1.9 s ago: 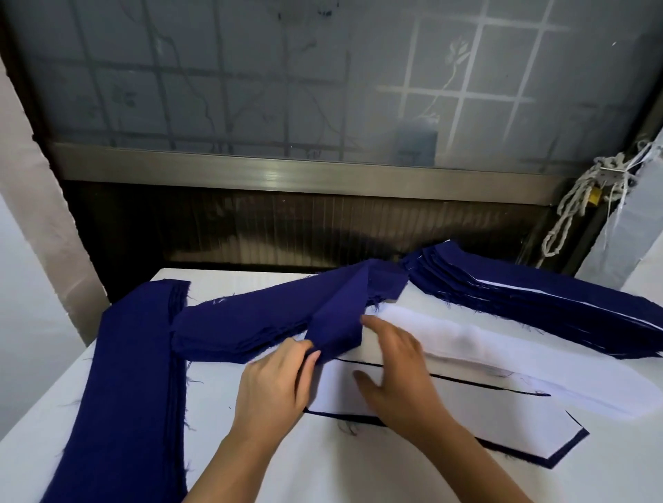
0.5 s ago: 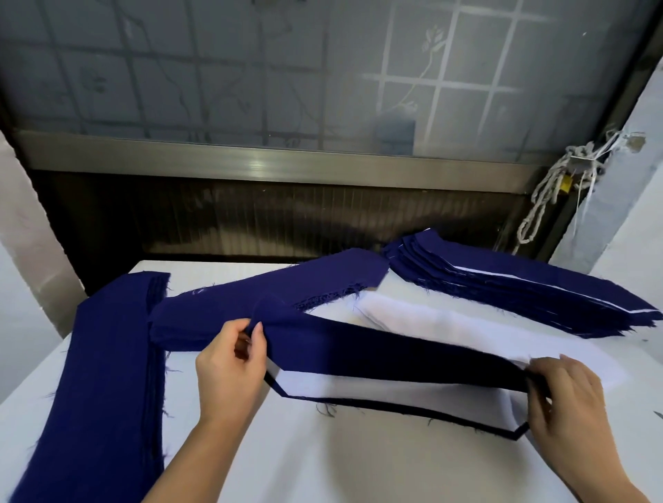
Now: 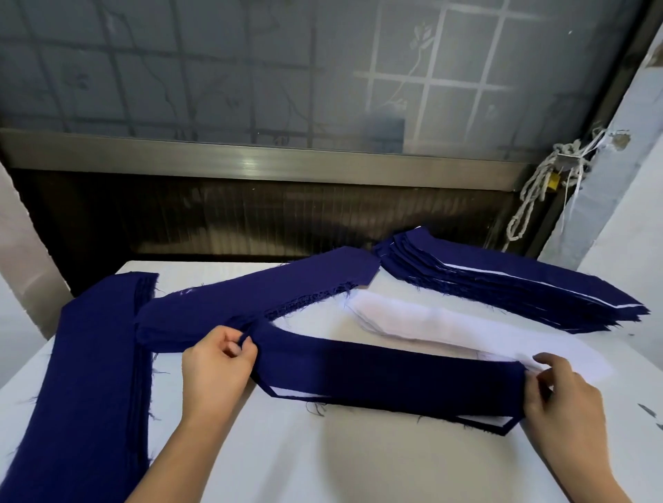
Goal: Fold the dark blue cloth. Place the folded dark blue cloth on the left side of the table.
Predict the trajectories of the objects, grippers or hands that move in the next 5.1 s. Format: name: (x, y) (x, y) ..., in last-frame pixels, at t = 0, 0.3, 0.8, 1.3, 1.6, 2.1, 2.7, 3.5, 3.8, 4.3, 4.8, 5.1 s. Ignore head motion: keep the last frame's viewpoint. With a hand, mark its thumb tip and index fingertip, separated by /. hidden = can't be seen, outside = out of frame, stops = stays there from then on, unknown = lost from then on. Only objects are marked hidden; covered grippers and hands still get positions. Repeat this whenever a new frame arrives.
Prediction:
dark blue cloth strip: (385, 378) (386, 381) (384, 380) (384, 381) (387, 382) (388, 381) (389, 381) (391, 380) (388, 380) (347, 395) hidden hidden
left hand: (247, 342)/(248, 345) (251, 352)/(253, 356) (255, 354)/(254, 357) (253, 353)/(254, 357) (252, 353)/(253, 357) (253, 349)/(252, 355) (239, 342)/(235, 340) (257, 344)/(250, 322) (261, 354)/(264, 354) (222, 363)/(216, 329) unknown
right hand: (538, 385)/(538, 367) (533, 395)/(531, 381) (516, 376)/(523, 370) (524, 384)/(525, 351) (520, 379)/(523, 358) (524, 394)/(510, 365) (552, 388)/(553, 386) (518, 381)/(517, 359) (505, 391)/(506, 395) (471, 425)/(466, 419) unknown

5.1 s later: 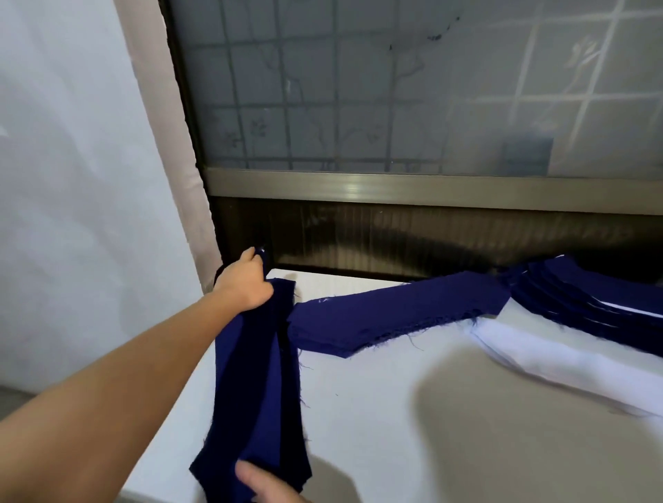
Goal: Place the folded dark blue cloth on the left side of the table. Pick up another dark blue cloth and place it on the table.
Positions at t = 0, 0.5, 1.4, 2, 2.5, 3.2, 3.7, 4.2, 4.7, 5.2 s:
dark blue cloth strip: (400, 308) (400, 308) (400, 308) (400, 308) (400, 308) (407, 310) (413, 308) (414, 306) stops

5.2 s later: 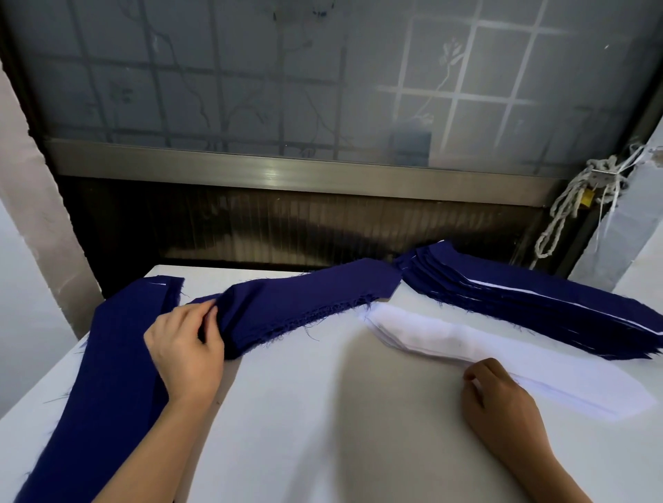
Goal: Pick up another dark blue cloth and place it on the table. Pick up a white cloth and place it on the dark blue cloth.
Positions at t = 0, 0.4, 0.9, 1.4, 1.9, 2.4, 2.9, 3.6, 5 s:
dark blue cloth strip: (298, 295) (326, 307) (343, 308) (373, 376) (375, 364) (373, 367) (381, 363) (385, 380) (388, 391)
left hand: (207, 312)/(208, 304) (320, 358)/(301, 366) (335, 381)/(337, 379) (269, 333)/(270, 343) (246, 331)/(245, 334) (242, 332)/(242, 332) (247, 336)/(240, 326) (245, 338)/(244, 329) (287, 357)/(285, 358)
right hand: (472, 389)/(470, 391) (472, 388)/(468, 389) (359, 398)/(349, 362) (410, 383)/(400, 375) (485, 378)/(478, 362) (484, 407)/(473, 367) (522, 398)/(501, 367) (545, 386)/(537, 380) (480, 378)/(481, 379)

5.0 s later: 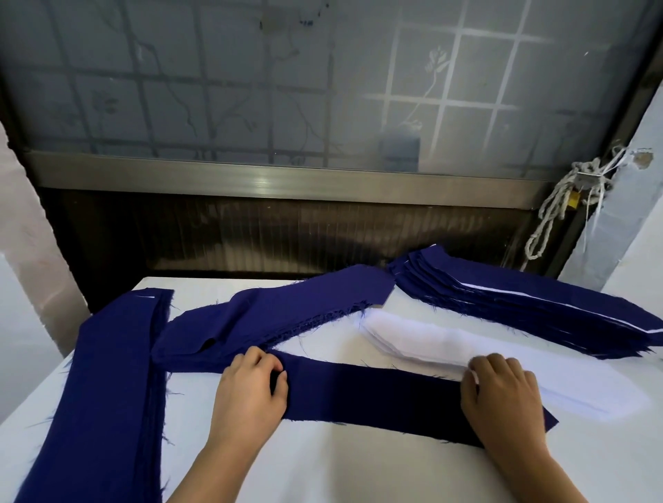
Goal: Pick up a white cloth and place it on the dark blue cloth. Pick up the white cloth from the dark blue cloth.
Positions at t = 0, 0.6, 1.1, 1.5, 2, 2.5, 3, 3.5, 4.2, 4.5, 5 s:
dark blue cloth strip: (385, 399) (399, 427) stops
white cloth strip: (502, 351) (497, 355) (500, 349) (414, 385) (411, 386) (405, 397) stops
left hand: (282, 369)/(280, 370) (284, 373)/(280, 375) (292, 362)/(290, 371) (299, 361)/(293, 386) (282, 356)/(282, 374) (277, 368)/(266, 388) (269, 364)/(262, 382) (259, 364)/(255, 359) (286, 369)/(283, 377) stops
right hand: (476, 383)/(478, 384) (413, 329)/(407, 331) (423, 333)/(416, 334) (332, 388)/(329, 388) (369, 386)/(348, 343) (519, 423)/(508, 385) (526, 416)/(522, 387) (538, 419)/(543, 388) (440, 344)/(433, 332) (409, 328)/(406, 333) (418, 329)/(415, 334)

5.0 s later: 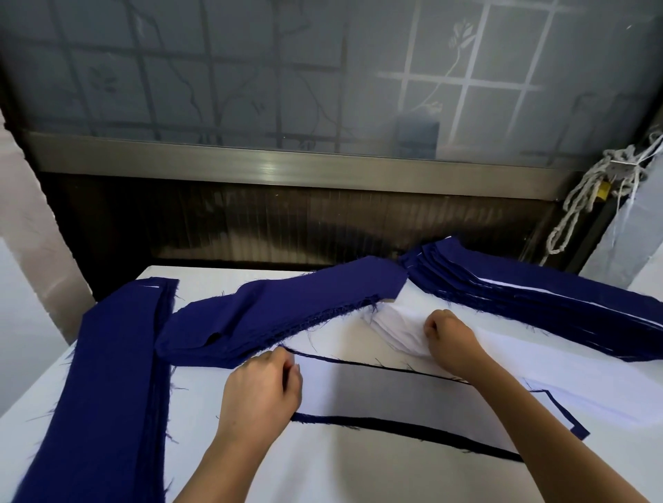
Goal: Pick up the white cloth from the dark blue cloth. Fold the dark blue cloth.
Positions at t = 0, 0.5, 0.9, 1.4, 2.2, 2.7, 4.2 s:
right hand: (432, 326)/(429, 331) (449, 328)/(439, 335) (441, 329)/(436, 340) (456, 337)/(449, 341) (464, 335)/(446, 326) (432, 335)/(422, 328) (421, 332)/(430, 332)

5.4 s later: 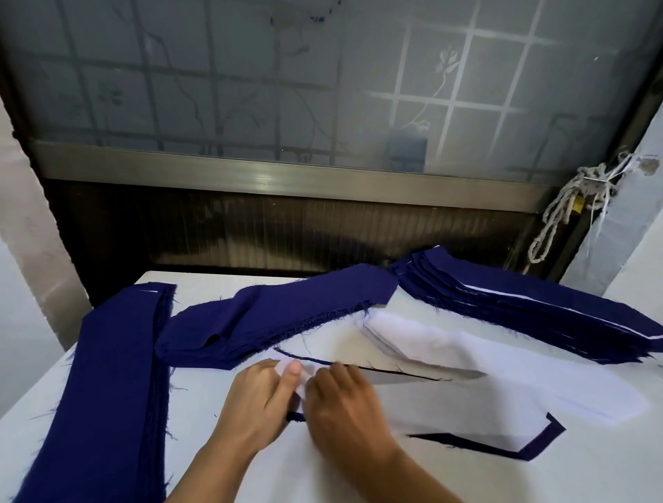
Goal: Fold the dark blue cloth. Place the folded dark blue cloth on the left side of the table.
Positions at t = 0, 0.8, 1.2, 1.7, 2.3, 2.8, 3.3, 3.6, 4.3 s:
white cloth strip: (420, 407) (410, 397) (407, 402) stops
dark blue cloth strip: (278, 308) (278, 308) (278, 308) (278, 308) (278, 308) (284, 306) (283, 306) (285, 307) (344, 324)
left hand: (292, 358)/(295, 395) (280, 359)/(274, 376) (278, 378)/(270, 387) (275, 361)/(268, 380) (260, 367)/(262, 372) (195, 327)/(179, 329) (237, 336)/(244, 338) (245, 333)/(223, 299) (320, 408)/(342, 384)
right hand: (317, 402)/(317, 403) (460, 410)/(441, 377) (537, 434)/(531, 398) (544, 437)/(537, 400) (555, 439)/(561, 405) (551, 434)/(553, 424) (550, 436)/(550, 428) (546, 434)/(550, 428) (450, 409)/(450, 368)

